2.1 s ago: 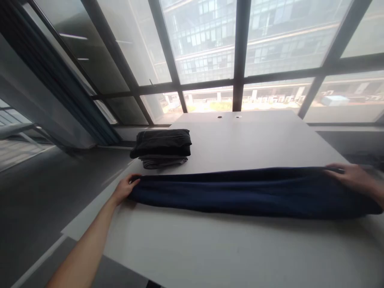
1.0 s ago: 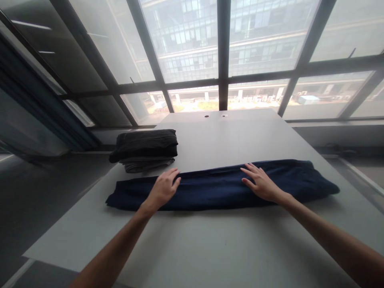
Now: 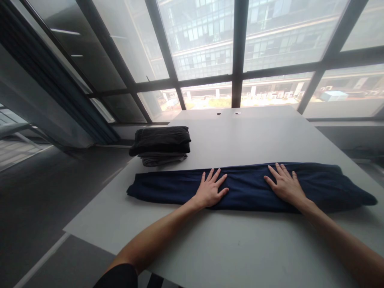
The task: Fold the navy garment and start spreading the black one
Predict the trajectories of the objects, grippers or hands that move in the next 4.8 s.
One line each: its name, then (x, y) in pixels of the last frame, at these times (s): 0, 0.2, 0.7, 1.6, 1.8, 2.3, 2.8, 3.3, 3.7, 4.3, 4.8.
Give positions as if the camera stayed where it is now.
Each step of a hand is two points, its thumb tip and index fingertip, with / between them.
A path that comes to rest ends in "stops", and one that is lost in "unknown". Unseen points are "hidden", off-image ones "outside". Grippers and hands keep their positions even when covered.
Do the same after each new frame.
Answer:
navy trousers: (243, 188) (243, 188) (236, 189) (241, 189) (244, 189) (247, 189) (244, 189) (244, 189) (259, 187) (255, 190) (260, 189)
left hand: (229, 190)/(227, 175) (213, 181)/(214, 170) (169, 177)/(168, 170) (158, 172)/(159, 167) (141, 177)/(139, 172) (139, 183)/(136, 185) (137, 182)/(134, 181) (154, 173)/(151, 167) (190, 173)/(193, 167) (211, 194)/(215, 190) (223, 220)/(227, 197)
right hand: (266, 177)/(269, 167) (266, 177)/(269, 167) (266, 176)/(269, 166) (271, 174)/(274, 165) (271, 174)/(273, 165) (272, 175)/(274, 165) (271, 174)/(273, 165) (268, 171)/(268, 164) (216, 176)/(215, 181) (203, 177)/(205, 182) (208, 176)/(210, 174)

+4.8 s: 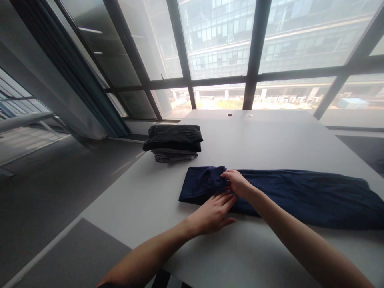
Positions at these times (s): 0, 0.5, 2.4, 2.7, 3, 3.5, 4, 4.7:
navy trousers: (276, 196) (283, 195) (287, 194) (290, 195) (291, 196) (290, 195) (270, 191) (260, 189)
left hand: (236, 224)/(240, 200) (224, 216)/(221, 195) (227, 212)/(236, 201) (228, 210)/(236, 202) (228, 210)/(236, 203) (229, 210)/(236, 206) (226, 198)/(231, 191) (253, 192)/(253, 176)
right hand: (220, 176)/(223, 175) (239, 177)/(240, 175) (351, 182)/(347, 181) unknown

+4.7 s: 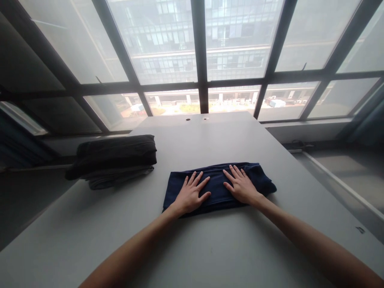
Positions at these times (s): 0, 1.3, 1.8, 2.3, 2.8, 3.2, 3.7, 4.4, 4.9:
right hand: (223, 183)/(223, 170) (237, 177)/(239, 165) (222, 186)/(221, 172) (234, 176)/(234, 163) (235, 177)/(235, 165) (236, 177)/(237, 166) (224, 186)/(221, 174) (219, 196)/(220, 178) (219, 196)/(219, 178)

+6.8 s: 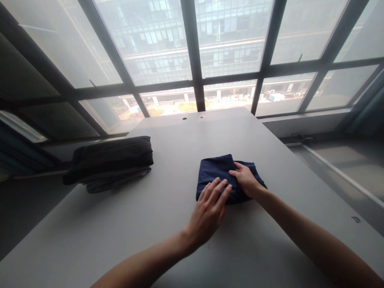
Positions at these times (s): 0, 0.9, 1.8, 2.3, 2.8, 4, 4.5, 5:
navy trousers: (225, 176) (229, 178) (230, 178) (230, 179) (233, 179) (234, 184) (238, 183) (231, 181)
left hand: (222, 206)/(232, 189) (204, 199)/(203, 201) (206, 201)/(205, 200) (202, 203)/(205, 206) (207, 207)/(216, 202) (219, 212)/(223, 191) (215, 207)/(218, 201) (212, 196)/(211, 208)
right hand: (227, 171)/(226, 164) (237, 163)/(234, 156) (241, 160)/(236, 154) (241, 161)/(236, 156) (243, 161)/(240, 158) (240, 181)/(236, 170) (249, 177)/(253, 165) (244, 178)/(248, 168)

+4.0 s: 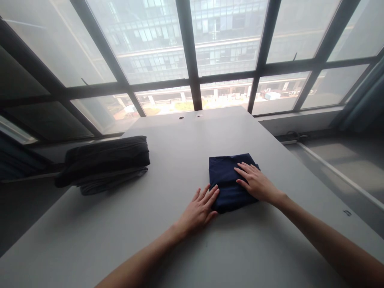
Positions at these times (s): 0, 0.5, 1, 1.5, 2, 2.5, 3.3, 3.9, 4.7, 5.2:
navy trousers: (231, 182) (235, 182) (228, 180) (230, 182) (232, 181) (232, 182) (230, 178) (232, 176) (244, 151) (246, 152)
left hand: (217, 211)/(221, 190) (213, 206)/(216, 200) (209, 195)/(209, 207) (209, 189)/(211, 187) (234, 187)/(228, 169) (229, 174)/(225, 162) (219, 193)/(223, 178) (198, 171)/(204, 170) (201, 173)/(206, 172) (205, 179)/(206, 172)
right hand: (237, 180)/(233, 169) (246, 175)/(249, 164) (242, 177)/(245, 166) (242, 177)/(245, 166) (244, 178)/(247, 166) (244, 177)/(249, 165) (232, 197)/(224, 183) (235, 194)/(220, 186) (250, 159)/(247, 151) (269, 172)/(258, 157)

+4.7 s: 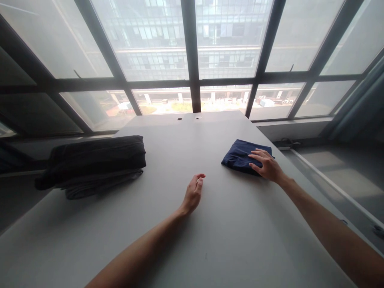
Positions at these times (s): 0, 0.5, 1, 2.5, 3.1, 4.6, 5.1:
navy trousers: (246, 157) (247, 158) (248, 152) (249, 137) (244, 140) stops
left hand: (201, 178)/(205, 177) (204, 185)/(206, 177) (205, 186)/(206, 178) (205, 187)/(206, 178) (205, 187)/(207, 178) (175, 163)/(173, 153) (108, 157)/(101, 150)
right hand: (250, 165)/(248, 157) (269, 179)/(258, 163) (255, 171)/(253, 157) (241, 149)/(247, 140) (211, 167)/(211, 159) (203, 180)/(200, 175) (204, 181)/(202, 175)

